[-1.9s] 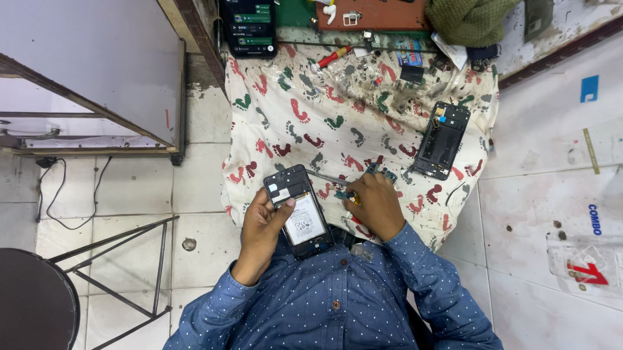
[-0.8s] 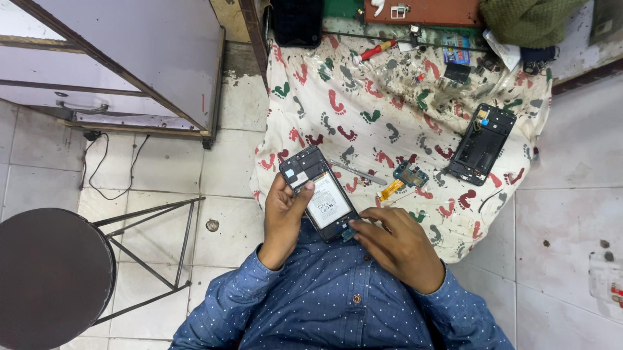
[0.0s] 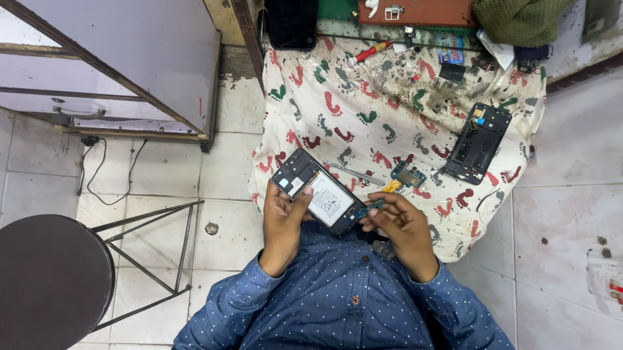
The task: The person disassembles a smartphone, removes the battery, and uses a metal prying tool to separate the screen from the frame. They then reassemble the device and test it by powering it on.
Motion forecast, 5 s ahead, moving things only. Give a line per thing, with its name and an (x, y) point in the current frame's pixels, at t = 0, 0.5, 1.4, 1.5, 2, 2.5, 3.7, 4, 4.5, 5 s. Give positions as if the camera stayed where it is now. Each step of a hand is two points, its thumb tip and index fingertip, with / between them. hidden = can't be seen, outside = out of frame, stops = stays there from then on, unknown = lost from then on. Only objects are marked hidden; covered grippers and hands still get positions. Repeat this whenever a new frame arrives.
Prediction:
opened black phone chassis: (319, 192) (316, 191) (337, 202) (340, 206) (339, 215) (336, 212) (335, 217) (334, 217) (337, 221) (335, 214)
white battery with dark border: (327, 199) (324, 197) (343, 214) (344, 220) (342, 226) (339, 222) (339, 230) (338, 227) (340, 231) (341, 223)
small teal charging board: (372, 206) (369, 198) (364, 185) stops
left hand: (308, 189)/(300, 171) (304, 190)/(293, 172) (329, 206)/(329, 191) (332, 207)/(333, 189) (326, 203)/(333, 194) (325, 201)/(330, 193) (320, 208)/(325, 199) (318, 208)/(323, 201) (106, 121)/(116, 114) (21, 10)/(32, 4)
right hand: (376, 215)/(371, 198) (372, 207)/(373, 195) (350, 212)/(355, 193) (350, 203)/(356, 191) (352, 212)/(358, 204) (348, 203)/(353, 195) (343, 208)/(350, 198) (344, 206)/(346, 198) (348, 213)/(347, 207) (344, 210)/(348, 209)

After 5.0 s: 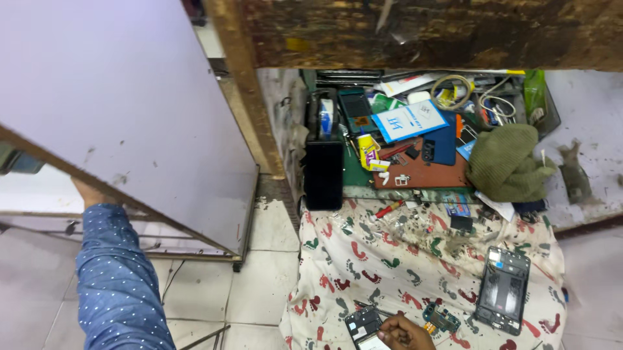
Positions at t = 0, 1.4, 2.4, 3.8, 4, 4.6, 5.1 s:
opened black phone chassis: (367, 332) (385, 322) (375, 325) (384, 344) (385, 338) (382, 345) (370, 329)
white battery with dark border: (373, 344) (391, 337) (379, 334) (388, 349) (389, 344) (383, 349) (372, 344)
white battery with orange sticker: hidden hidden (298, 263) (363, 308) (363, 311) (345, 308) (346, 306)
clear plastic bag: hidden hidden hidden (507, 152) (502, 126) stops
left hand: (136, 140)/(144, 134) (131, 95)/(135, 97) (274, 267)/(279, 248) (361, 311)/(364, 302) (359, 313)/(361, 304) (344, 312)/(342, 292) (343, 306)/(342, 290)
right hand: (376, 330)/(380, 328) (393, 316)/(397, 311) (387, 313)/(387, 292) (550, 177)/(510, 175) (488, 205)/(474, 195) (386, 320)/(390, 316) (379, 320)/(382, 312)

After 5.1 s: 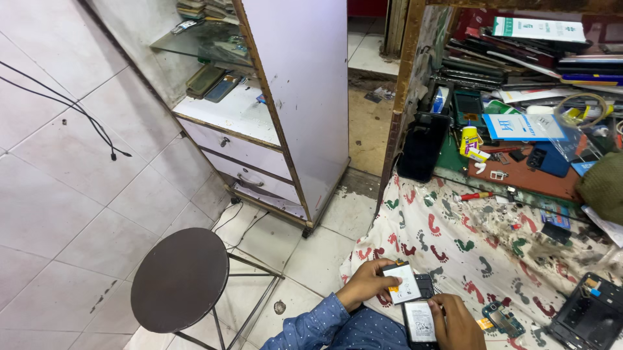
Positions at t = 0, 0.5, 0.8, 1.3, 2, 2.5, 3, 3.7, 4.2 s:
opened black phone chassis: (421, 309) (429, 313) (426, 317) (434, 318) (433, 318) (437, 306) (408, 276) (412, 283) (436, 307)
white battery with dark border: (421, 321) (438, 326) (498, 309) (504, 302) stops
white battery with orange sticker: (402, 283) (405, 293) (405, 297) (419, 305) (433, 328) (436, 314) (409, 282) (412, 290) (434, 315)
phone motherboard: (503, 320) (503, 320) (503, 320) (503, 320) (503, 320) (503, 320) (510, 326) (521, 334) (528, 331)
left hand: (399, 280)/(400, 270) (402, 288)/(404, 282) (402, 293)/(407, 285) (418, 303)/(421, 291) (422, 318)/(430, 292) (423, 304)/(414, 265) (404, 282)/(403, 264) (410, 289)/(409, 270) (432, 313)/(436, 294)
right hand: (431, 303)/(435, 299) (444, 317)/(455, 297) (503, 305)/(521, 285) (437, 317)/(441, 305) (445, 329)/(447, 330) (451, 317)/(469, 300) (496, 341)/(496, 332) (524, 342)/(528, 321) (560, 349)/(558, 333)

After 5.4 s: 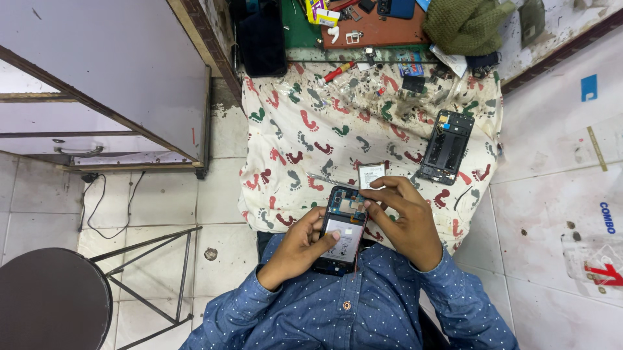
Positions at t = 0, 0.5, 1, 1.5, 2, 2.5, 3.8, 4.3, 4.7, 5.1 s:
white battery with orange sticker: (341, 241) (339, 250) (343, 257) (342, 253) (338, 240) (341, 244) (345, 251) (343, 251) (344, 253) (348, 251)
phone motherboard: (348, 204) (347, 215) (345, 225) (343, 219) (333, 209) (336, 212) (340, 221) (339, 221) (341, 223) (344, 223)
left hand: (337, 234)/(341, 217) (334, 221)/(327, 228) (342, 234)/(330, 233) (339, 227)/(327, 230) (327, 218)/(321, 224) (330, 224)/(323, 228) (334, 234)/(326, 234) (332, 233)/(330, 231) (334, 237)/(327, 237) (338, 236)/(329, 234)
right hand: (369, 206)/(365, 189) (360, 217)/(354, 199) (358, 220)/(351, 208) (354, 213)/(346, 205) (337, 226)/(354, 183) (347, 230)/(346, 187) (352, 238)/(347, 219) (354, 235)/(346, 216) (356, 236)/(348, 216) (357, 231)/(353, 209)

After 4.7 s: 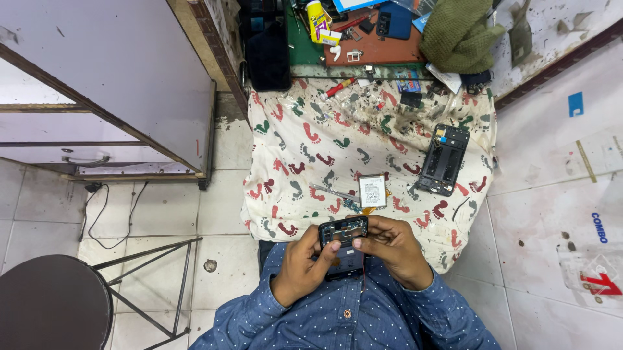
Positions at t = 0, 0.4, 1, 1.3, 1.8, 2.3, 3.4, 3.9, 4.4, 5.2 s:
opened black phone chassis: (344, 247) (346, 245) (344, 243) (331, 233) (315, 223) (284, 205) (319, 216) (326, 226) (313, 218) (306, 213)
white battery with orange sticker: (346, 260) (349, 257) (347, 255) (333, 244) (320, 232) (290, 210) (325, 227) (331, 240) (319, 226) (311, 220)
phone motherboard: (343, 230) (346, 230) (343, 224) (324, 209) (304, 198) (266, 182) (307, 196) (316, 202) (301, 194) (294, 190)
orange flex cable: (367, 211) (367, 211) (367, 211) (367, 211) (367, 211) (367, 211) (349, 247) (338, 244) (321, 227) (317, 222)
left hand: (336, 243)/(329, 244) (339, 243)/(330, 241) (337, 238)/(331, 238) (317, 222)/(322, 217) (299, 209)/(305, 201) (266, 194)/(271, 183) (313, 220)/(310, 200) (324, 228)/(319, 211) (308, 215)/(303, 198) (301, 210)/(297, 195)
right hand: (357, 243)/(349, 223) (358, 238)/(354, 216) (353, 235)/(353, 208) (344, 239)/(347, 201) (346, 260)/(337, 224) (387, 194)/(392, 181) (342, 230)/(340, 224) (325, 222)/(328, 210) (293, 103)/(292, 70) (289, 84)/(265, 43)

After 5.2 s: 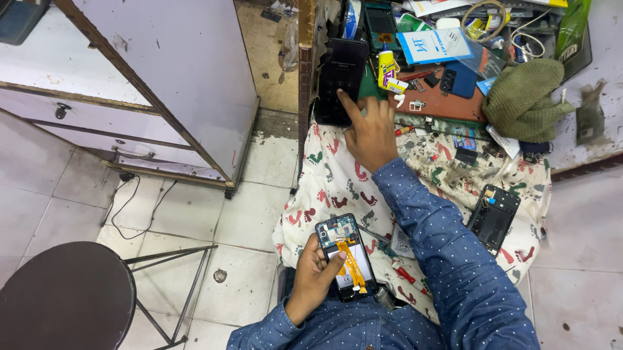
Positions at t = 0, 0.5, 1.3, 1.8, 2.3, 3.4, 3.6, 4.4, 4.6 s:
right hand: (353, 129)/(341, 90) (352, 136)/(334, 109) (352, 141)/(338, 110) (349, 129)/(336, 105) (347, 125)/(328, 93) (353, 138)/(338, 112) (351, 134)/(334, 112) (350, 131)/(336, 103) (356, 123)/(347, 87)

